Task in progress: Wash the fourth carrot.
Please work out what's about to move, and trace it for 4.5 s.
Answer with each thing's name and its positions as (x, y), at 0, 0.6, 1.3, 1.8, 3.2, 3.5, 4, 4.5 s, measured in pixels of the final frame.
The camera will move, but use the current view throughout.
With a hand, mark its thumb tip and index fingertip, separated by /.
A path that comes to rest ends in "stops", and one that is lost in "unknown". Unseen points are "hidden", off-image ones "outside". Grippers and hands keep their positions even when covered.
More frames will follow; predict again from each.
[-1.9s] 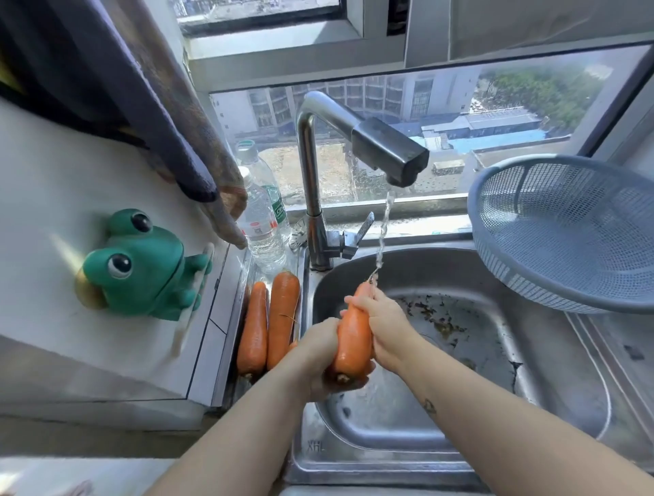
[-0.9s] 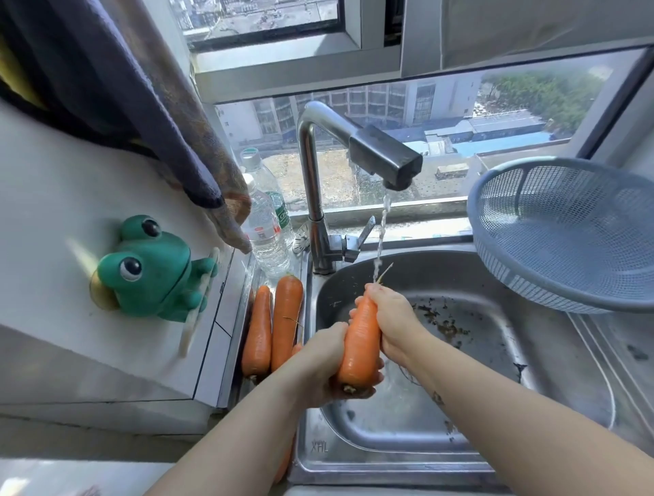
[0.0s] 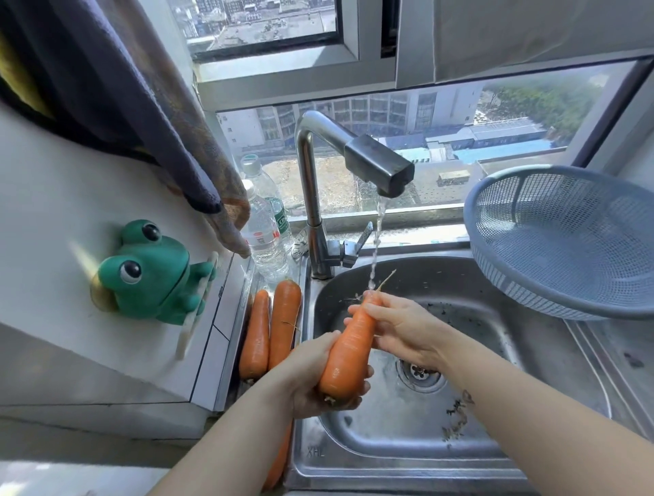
orange carrot with a thin root: (353, 346) (364, 343) (368, 345) (369, 343) (361, 325) (367, 323) (372, 321) (371, 314)
left hand: (347, 328)/(365, 357) (353, 323)/(363, 335) (376, 310)/(381, 331) (379, 326)/(373, 327) (356, 300)/(374, 322) (362, 298)/(381, 322) (373, 298)/(392, 310) (363, 292)/(378, 312)
right hand: (360, 305)/(354, 298) (349, 311)/(360, 285) (365, 287)/(355, 291) (372, 282)/(362, 297) (352, 292)/(374, 273) (372, 278)/(373, 275) (372, 270)/(361, 287) (356, 289)/(366, 275)

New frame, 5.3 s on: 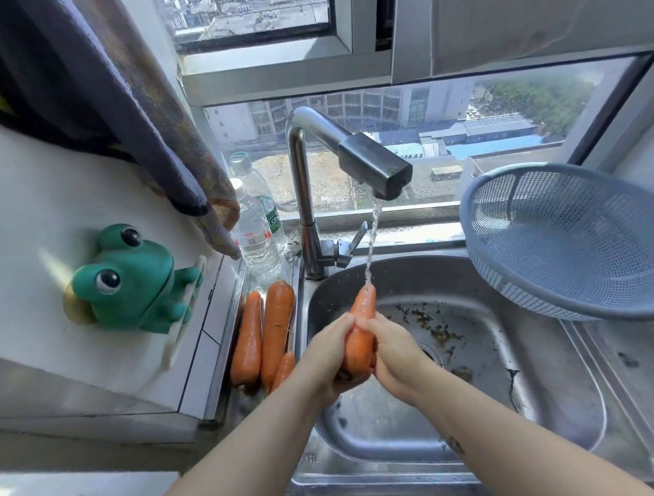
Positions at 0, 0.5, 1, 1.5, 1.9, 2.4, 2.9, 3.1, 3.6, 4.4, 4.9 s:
left hand: (364, 316)/(380, 317) (354, 309)/(371, 298) (364, 310)/(377, 300) (358, 312)/(365, 292) (365, 316)/(376, 295) (366, 319)/(369, 295) (373, 343)/(370, 330) (368, 337)/(365, 324) (370, 337)/(367, 317) (376, 357)/(363, 344) (360, 359)/(350, 349)
right hand: (357, 318)/(346, 312) (354, 304)/(344, 295) (360, 297)/(346, 296) (355, 296)/(344, 292) (358, 300)/(348, 303) (361, 302)/(354, 302) (356, 311)/(352, 311) (356, 307)/(349, 305) (358, 306)/(351, 305) (376, 291)/(367, 301) (362, 299)/(354, 306)

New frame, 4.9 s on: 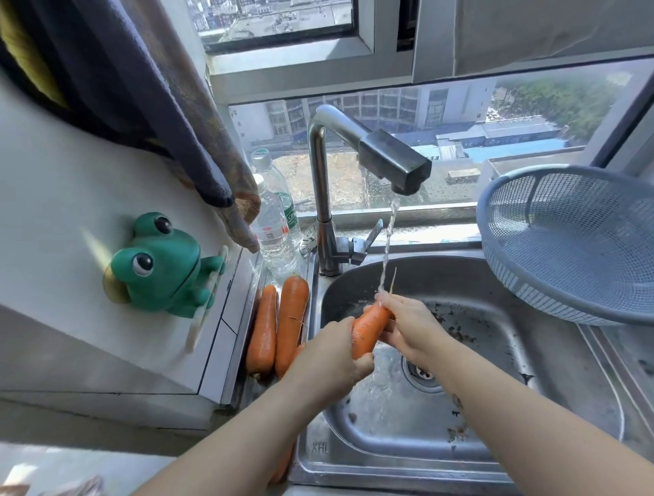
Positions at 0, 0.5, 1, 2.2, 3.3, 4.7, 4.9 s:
left hand: (372, 352)/(363, 342) (368, 350)/(361, 332) (365, 353)/(358, 332) (367, 347)/(356, 297) stops
right hand: (376, 295)/(368, 301) (367, 301)/(362, 302) (371, 315)/(363, 302) (371, 301)/(367, 293) (369, 312)/(363, 295) (370, 301)/(363, 300) (374, 299)/(364, 299)

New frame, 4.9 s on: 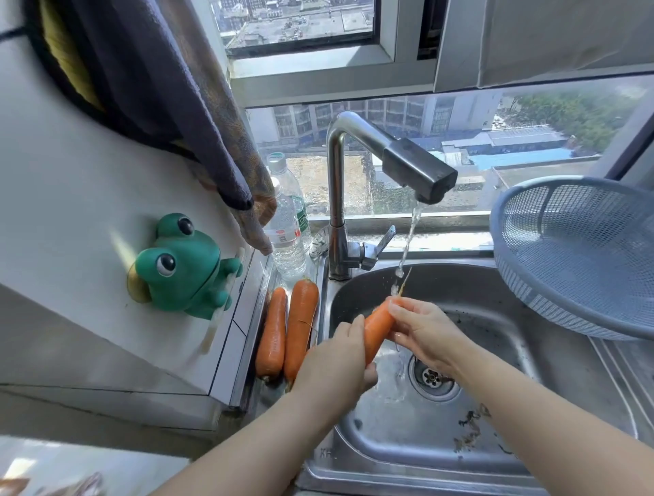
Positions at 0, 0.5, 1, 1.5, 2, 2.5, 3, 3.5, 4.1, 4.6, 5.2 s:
orange carrot with a thin root: (374, 333) (376, 338) (368, 340) (389, 345) (420, 331) (416, 313) (403, 307) (411, 320) (401, 324) (420, 325) (413, 322)
left hand: (375, 354)/(367, 304) (377, 365)/(369, 326) (366, 364)/(366, 339) (389, 366)/(391, 309) (428, 314)/(426, 326) (387, 301)/(366, 311) (386, 311)/(369, 286) (396, 300)/(364, 268) (401, 302)/(369, 271) (418, 316)/(386, 272) (410, 311)/(383, 259)
right hand: (386, 306)/(377, 305) (379, 312)/(375, 312) (389, 298)/(372, 298) (405, 294)/(399, 306) (424, 283)/(430, 292) (430, 264)/(433, 278) (427, 308)/(426, 332) (398, 348)/(405, 340) (402, 348)/(411, 345) (414, 352)/(418, 347) (400, 350)/(402, 340)

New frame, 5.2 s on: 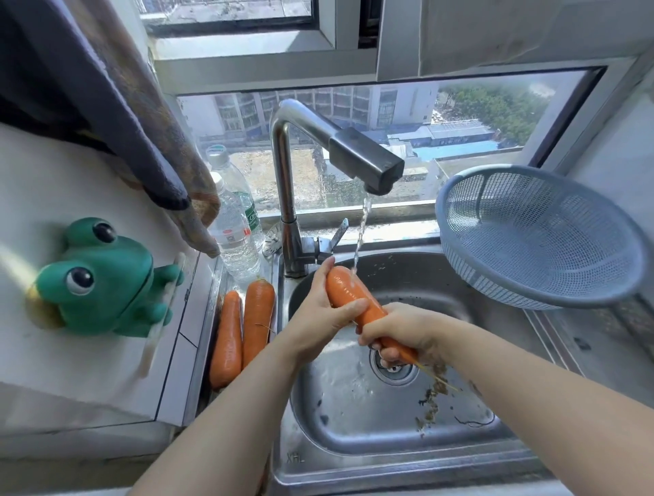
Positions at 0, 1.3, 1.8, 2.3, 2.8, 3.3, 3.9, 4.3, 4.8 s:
orange carrot with a thin root: (371, 314) (362, 318) (372, 320) (377, 320) (380, 318) (381, 322) (381, 318) (380, 317) (393, 321)
left hand: (368, 303)/(338, 253) (345, 276)/(329, 262) (361, 292)/(342, 274) (363, 286)/(346, 281) (348, 288)/(352, 277) (357, 291)/(360, 284) (348, 296)/(357, 280) (349, 288)/(355, 279) (371, 292)/(364, 272)
right hand: (360, 343)/(361, 333) (356, 348)/(361, 340) (373, 344)/(378, 334) (377, 347)/(382, 335) (383, 347)/(386, 335) (385, 349)/(388, 336) (386, 346)/(387, 335) (386, 344)/(385, 332) (392, 363)/(391, 346)

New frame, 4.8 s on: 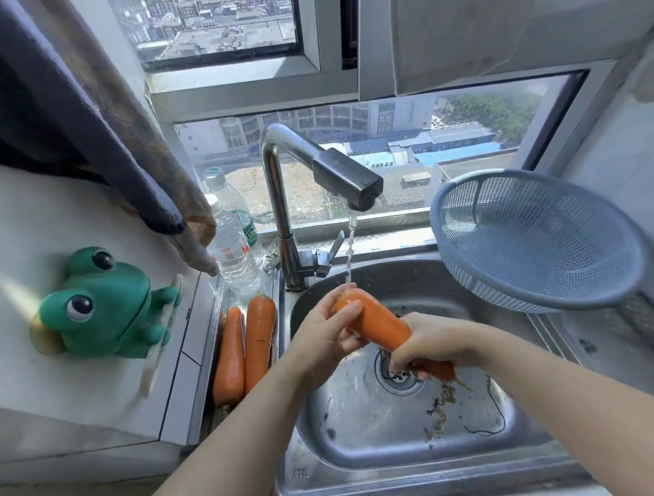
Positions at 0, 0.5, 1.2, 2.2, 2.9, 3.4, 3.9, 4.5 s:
orange carrot with a thin root: (390, 331) (376, 331) (389, 331) (372, 323) (369, 318) (367, 317) (362, 325) (354, 316)
left hand: (366, 303)/(360, 283) (336, 291)/(350, 293) (349, 283)/(359, 273) (340, 283)/(343, 282) (337, 273)/(342, 274) (343, 293)/(343, 266) (336, 275)/(335, 277) (322, 264)/(327, 264)
right hand: (391, 374)/(389, 356) (390, 341)/(386, 331) (377, 369)/(388, 367) (376, 334)/(379, 322) (367, 346)/(375, 335) (344, 335)/(356, 332) (349, 299)/(337, 314) (335, 287)/(327, 308)

